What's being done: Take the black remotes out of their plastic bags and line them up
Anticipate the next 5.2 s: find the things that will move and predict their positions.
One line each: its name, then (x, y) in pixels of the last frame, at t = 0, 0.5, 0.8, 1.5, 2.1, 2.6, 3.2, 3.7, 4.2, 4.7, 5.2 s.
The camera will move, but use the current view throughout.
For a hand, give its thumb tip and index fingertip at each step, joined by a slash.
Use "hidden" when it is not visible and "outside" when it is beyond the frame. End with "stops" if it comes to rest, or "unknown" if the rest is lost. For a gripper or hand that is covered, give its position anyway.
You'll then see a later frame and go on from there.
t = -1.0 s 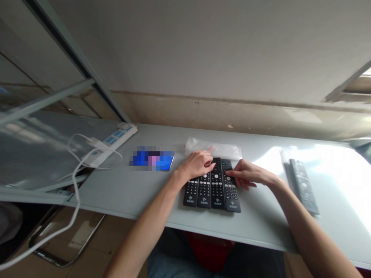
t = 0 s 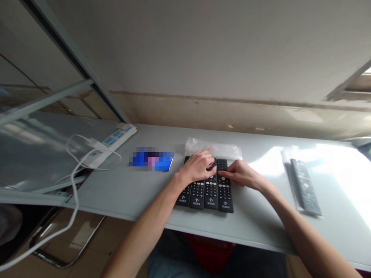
black remote control: (305, 187) (305, 187) (305, 187) (306, 184) (260, 139) (223, 148) (227, 140) (226, 137) (231, 140) (233, 145) (217, 139)
clear plastic bag: (301, 181) (301, 181) (301, 181) (301, 177) (252, 128) (215, 143) (219, 136) (222, 135) (235, 138) (246, 148) (262, 143)
left hand: (214, 167)/(208, 171) (216, 169)/(208, 172) (216, 171)/(207, 173) (215, 167)/(207, 172) (220, 161)/(216, 159) (215, 145)/(214, 147) (210, 142)/(206, 139) (198, 136)/(203, 138) (207, 142)/(208, 141) (212, 147)/(211, 147) (210, 145)/(207, 146)
right hand: (217, 173)/(234, 184) (217, 171)/(233, 184) (243, 165)/(242, 172) (292, 186)/(307, 173) (254, 153)/(274, 134) (233, 161)/(237, 144) (248, 146)/(241, 157) (252, 145)/(240, 149) (266, 141)/(258, 148) (277, 142)/(271, 144) (299, 141)/(296, 139)

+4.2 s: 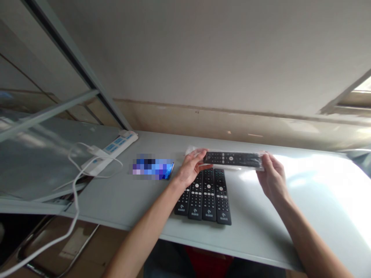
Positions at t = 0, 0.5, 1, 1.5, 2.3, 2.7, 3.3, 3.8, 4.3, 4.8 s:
black remote control: (230, 159) (232, 163) (219, 160) (203, 152) (193, 149) (199, 152) (201, 153) (199, 147) (201, 150) (202, 151)
clear plastic bag: (234, 160) (245, 163) (260, 158) (267, 148) (230, 159) (224, 162) (221, 161) (221, 159) (222, 159) (218, 159)
left hand: (207, 153)/(208, 151) (212, 158)/(210, 157) (210, 156)/(206, 156) (202, 149)/(197, 152) (196, 147)/(195, 141) (200, 149)/(198, 141) (202, 150)/(200, 140) (198, 148)/(197, 138) (199, 149)/(199, 139) (200, 151)/(200, 141)
right hand: (263, 154)/(256, 160) (274, 155)/(268, 156) (295, 155)/(292, 153) (295, 156)/(294, 160) (255, 156)/(263, 155) (246, 156)/(256, 150) (239, 159)/(249, 149) (240, 159)/(252, 150) (234, 161)/(245, 148) (228, 166)/(223, 153)

